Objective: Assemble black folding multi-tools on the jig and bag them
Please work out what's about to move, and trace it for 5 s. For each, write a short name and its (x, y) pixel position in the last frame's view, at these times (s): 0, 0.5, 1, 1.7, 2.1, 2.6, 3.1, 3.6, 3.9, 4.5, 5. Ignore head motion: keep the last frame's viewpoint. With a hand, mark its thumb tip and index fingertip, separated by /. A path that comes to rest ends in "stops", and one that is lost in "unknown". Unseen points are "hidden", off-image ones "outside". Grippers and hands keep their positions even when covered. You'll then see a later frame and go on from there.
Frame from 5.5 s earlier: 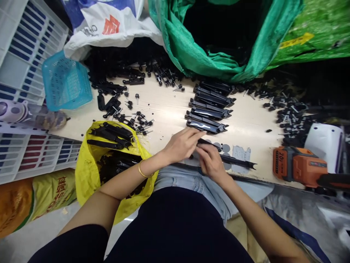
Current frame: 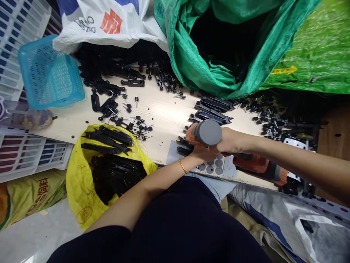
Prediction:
orange cordless drill: hidden hidden hidden (275, 123) (276, 140) (279, 157) (267, 160) (263, 174) (261, 183) (247, 181) (260, 172)
black folding multi-tool: (184, 151) hidden hidden (195, 156) (195, 156) (195, 156) (195, 156) (195, 156) (195, 156) (195, 156) (192, 153)

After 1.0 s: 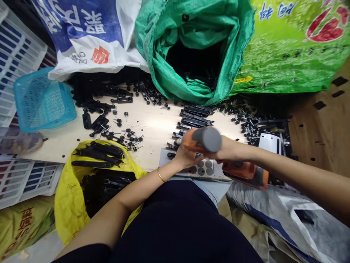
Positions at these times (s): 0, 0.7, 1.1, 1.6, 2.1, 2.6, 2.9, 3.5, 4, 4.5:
orange cordless drill: hidden (245, 124) (247, 138) (251, 149) (244, 152) (243, 164) (243, 173) (230, 173) (243, 164) (254, 156)

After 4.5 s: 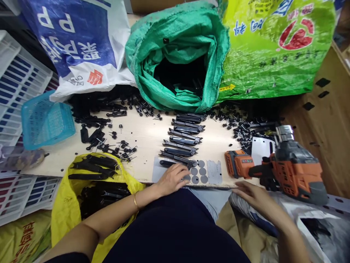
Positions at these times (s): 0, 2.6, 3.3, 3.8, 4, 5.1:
yellow plastic bag: (96, 199) hidden (99, 192) stops
black channel-shaped handle shell: hidden hidden hidden hidden (167, 72) (175, 128)
right hand: (226, 180)/(222, 177) (138, 173)/(141, 172) (183, 97)/(184, 97) (159, 83)/(165, 71) (166, 81)/(169, 68) (190, 89)/(195, 79)

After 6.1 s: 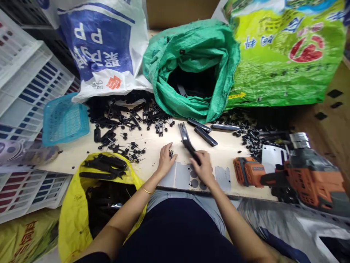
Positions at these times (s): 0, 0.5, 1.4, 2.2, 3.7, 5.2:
black multi-tool handle shell: (192, 152) (206, 150) (202, 168) (194, 166) (199, 167) (199, 173)
short black plastic lever: (171, 153) (183, 153) (184, 161) (187, 162) (193, 162) (190, 161)
left hand: (175, 153)/(173, 142) (182, 159)/(184, 144) (182, 164)/(187, 158) (189, 162)/(193, 156) stops
right hand: (194, 156)/(195, 150) (205, 157)/(206, 151) (205, 162)/(211, 169) (195, 172)/(194, 160) (197, 170)/(197, 158) (245, 168)/(242, 161)

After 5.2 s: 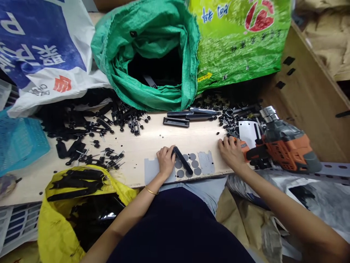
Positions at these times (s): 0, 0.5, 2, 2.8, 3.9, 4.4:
black multi-tool handle shell: (183, 161) (185, 163) (186, 155) (187, 162) (181, 154) (184, 153)
short black plastic lever: (173, 152) (176, 152) hidden hidden (166, 173) (164, 165)
black forked tool arm: hidden hidden (205, 133) (198, 137) (202, 144) (204, 149)
left hand: (173, 153)/(175, 146) (177, 161)/(185, 152) (188, 160)/(188, 154) (185, 174)/(184, 160) (178, 158)/(181, 150) (181, 157)/(187, 147)
right hand: (224, 146)/(221, 140) (230, 106)/(234, 98) (198, 142)/(197, 148) (191, 147)/(191, 156) (181, 159)/(179, 149) (216, 123)/(216, 118)

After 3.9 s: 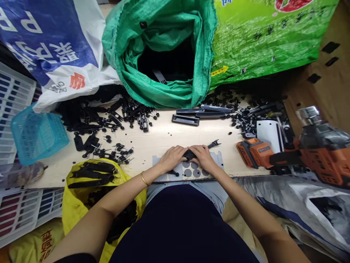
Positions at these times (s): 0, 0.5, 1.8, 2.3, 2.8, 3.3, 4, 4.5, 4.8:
black multi-tool handle shell: (189, 154) (192, 153) (177, 150) (178, 150) (178, 148) (179, 149) (172, 150) stops
short black plastic lever: (173, 172) (171, 165) (167, 159) (167, 159) (167, 158) (168, 160) hidden hidden hidden
black forked tool arm: (212, 145) (214, 151) (213, 151) (213, 151) (215, 152) (216, 154) (204, 156) (208, 161) (207, 160)
left hand: (186, 158)/(189, 150) (189, 157)/(196, 148) (159, 143)/(159, 143) (162, 148)/(163, 146) (164, 148)/(166, 146) (165, 152)/(165, 140) (170, 157)/(160, 145) stops
right hand: (189, 159)/(187, 148) (229, 123)/(230, 117) (190, 147)/(187, 145) (191, 150)/(187, 144) (193, 155)/(191, 144) (194, 156)/(191, 144) (175, 150)/(162, 141) stops

